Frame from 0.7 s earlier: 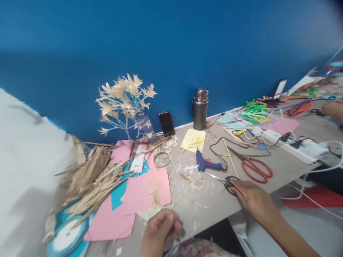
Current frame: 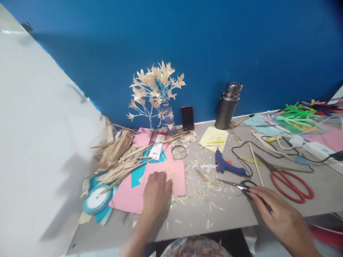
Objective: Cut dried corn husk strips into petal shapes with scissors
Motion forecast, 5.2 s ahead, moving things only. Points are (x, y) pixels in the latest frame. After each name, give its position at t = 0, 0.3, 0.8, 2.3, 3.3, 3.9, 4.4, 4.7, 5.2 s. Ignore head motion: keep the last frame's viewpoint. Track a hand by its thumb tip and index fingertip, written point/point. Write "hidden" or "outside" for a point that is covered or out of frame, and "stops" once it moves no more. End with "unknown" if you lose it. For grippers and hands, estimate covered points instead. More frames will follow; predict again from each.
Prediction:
small pale corn husk piece: (169, 173) (169, 169) (162, 170) (190, 198) (193, 193) (194, 190) (191, 197) (192, 197) (183, 194)
left hand: (167, 181)/(167, 183) (167, 178)/(167, 179) (161, 171)/(163, 175) (187, 196)/(186, 200) (188, 191)/(187, 199) (192, 196)/(190, 198) (194, 201)/(190, 205) (194, 201)/(191, 206) (188, 197)/(187, 201)
right hand: (254, 199)/(250, 192) (246, 210)/(242, 206) (235, 205)/(233, 202) (195, 189)/(190, 189) (190, 196)/(192, 188) (195, 194)/(197, 184) (193, 203)/(191, 190) (194, 204)/(190, 190) (201, 190)/(199, 180)

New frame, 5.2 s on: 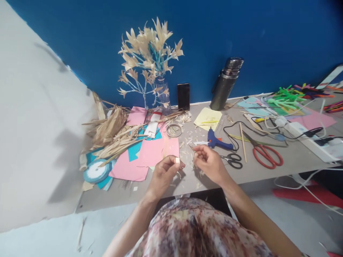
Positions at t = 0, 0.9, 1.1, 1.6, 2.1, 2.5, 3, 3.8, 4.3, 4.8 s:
black-handled scissors: (225, 158) (225, 158) (225, 158) (225, 158) (225, 158) (225, 157) (229, 169) (202, 179) (200, 179) (202, 181)
small pale corn husk piece: (177, 161) (187, 168) (188, 173) (186, 170) (190, 173) (182, 166) (184, 166) (183, 166) stops
left hand: (182, 164)/(180, 168) (188, 170)/(184, 174) (189, 176)/(185, 178) (187, 174)/(184, 176) (191, 176)/(188, 178) (181, 165)/(179, 169) (183, 162)/(179, 165) (179, 166)/(177, 166) stops
right hand: (193, 159)/(192, 152) (187, 169)/(185, 161) (189, 172)/(186, 168) (188, 170)/(185, 164) (193, 170)/(192, 167) (238, 163)/(233, 158) (240, 176)/(238, 175) (214, 194)/(209, 196) (209, 193)/(207, 196) (207, 200)/(211, 200)

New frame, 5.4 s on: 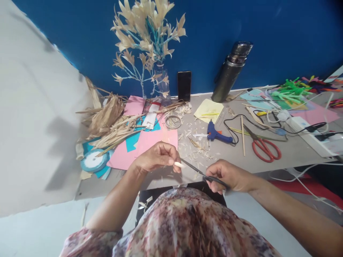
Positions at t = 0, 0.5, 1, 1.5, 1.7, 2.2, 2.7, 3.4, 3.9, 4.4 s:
black-handled scissors: (201, 173) (199, 143) (190, 145) (181, 164) (181, 163) (181, 163) (181, 163) (182, 163) (183, 162) (185, 159)
small pale corn husk piece: (178, 164) (185, 148) (178, 152) (173, 148) (174, 147) (174, 147) (173, 147) (174, 148) (176, 146) (177, 147)
left hand: (175, 162)/(174, 163) (182, 152)/(179, 154) (177, 155)/(176, 158) (174, 149)/(172, 156) (175, 149)/(173, 156) (175, 150)/(173, 155) (174, 151)/(172, 156) (175, 152)/(173, 157) (176, 149)/(175, 154) (178, 150)/(176, 155)
right hand: (207, 190)/(212, 189) (182, 155)/(187, 149) (179, 161)/(183, 158) (181, 176)/(184, 182) (181, 177)/(184, 182) (180, 176)/(184, 181) (179, 178)/(186, 183) (183, 178)/(186, 184) (181, 175)/(187, 183) (184, 170)/(188, 180)

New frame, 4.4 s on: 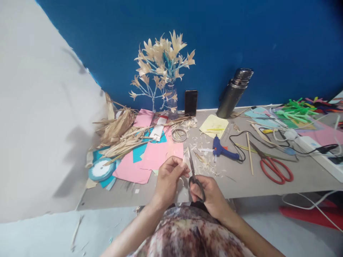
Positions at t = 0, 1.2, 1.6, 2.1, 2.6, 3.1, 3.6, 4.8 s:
black-handled scissors: (193, 173) (210, 168) (209, 170) (194, 181) (193, 180) (192, 181) (193, 181) (211, 155)
small pale corn husk piece: (184, 160) (194, 168) (193, 180) (183, 160) (183, 159) (182, 160) (184, 160) (195, 155)
left hand: (185, 163)/(183, 168) (195, 176)/(190, 168) (192, 174)/(189, 177) (183, 159)/(179, 164) (185, 160)/(182, 166) (183, 160)/(180, 165) (185, 160)/(181, 165) (198, 155)/(192, 158)
right hand: (192, 184)/(195, 196) (195, 179)/(197, 177) (195, 183)/(198, 179) (187, 197)/(192, 195) (185, 196)/(195, 198) (185, 196)/(193, 199) (188, 195)/(195, 202) (197, 158)/(199, 156)

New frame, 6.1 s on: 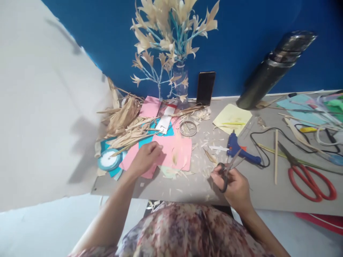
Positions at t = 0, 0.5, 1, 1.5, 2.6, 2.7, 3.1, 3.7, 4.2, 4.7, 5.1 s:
black-handled scissors: (229, 166) (232, 179) (217, 166) (222, 175) (206, 174) (198, 186) (196, 188) (197, 187) (196, 188) (196, 192) (197, 195)
small pale corn husk piece: (181, 157) (180, 157) (198, 177) (204, 190) (188, 168) (186, 168) (187, 167) (187, 168) (186, 169) (184, 172) (184, 175)
left hand: (162, 147)/(160, 156) (180, 166)/(181, 168) (198, 179)/(192, 180) (201, 193)/(196, 191) (186, 165)/(182, 164) (184, 164)/(180, 163) (185, 163)/(179, 163) (186, 164)/(179, 164) (186, 164)/(179, 163) (184, 168)/(179, 164) (184, 172)/(181, 167)
right hand: (213, 174)/(216, 172) (214, 187)/(217, 185) (200, 175)/(201, 170) (206, 189)/(206, 183) (198, 189)/(196, 190) (198, 201)/(193, 200) (196, 203)/(195, 207) (192, 205)/(197, 208) (192, 206)/(202, 213) (192, 208)/(204, 221) (195, 212)/(206, 226)

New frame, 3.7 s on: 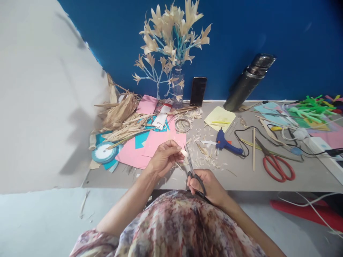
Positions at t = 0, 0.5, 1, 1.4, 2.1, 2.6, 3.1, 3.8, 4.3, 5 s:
black-handled scissors: (191, 170) (191, 171) (190, 175) (191, 177) (192, 178) (194, 172) (210, 150) (186, 164) stops
small pale corn husk piece: (184, 153) (183, 154) (181, 156) (181, 159) (185, 164) (185, 161) (191, 161) (181, 146) (183, 146) (184, 148)
left hand: (183, 149)/(177, 150) (182, 149)/(176, 150) (181, 152)/(176, 150) (181, 155)/(178, 153) (184, 160)/(180, 159) (183, 158)/(179, 158) (191, 162)/(188, 164) (183, 152)/(178, 153) (186, 154)/(180, 155) (186, 155)/(181, 156)
right hand: (188, 182)/(191, 188) (188, 183)/(195, 192) (188, 187)/(197, 198) (190, 191)/(199, 202) (190, 192)/(197, 202) (190, 183)/(197, 191) (194, 159)/(196, 157) (182, 178)/(185, 183) (183, 177)/(187, 185) (183, 178)/(188, 185)

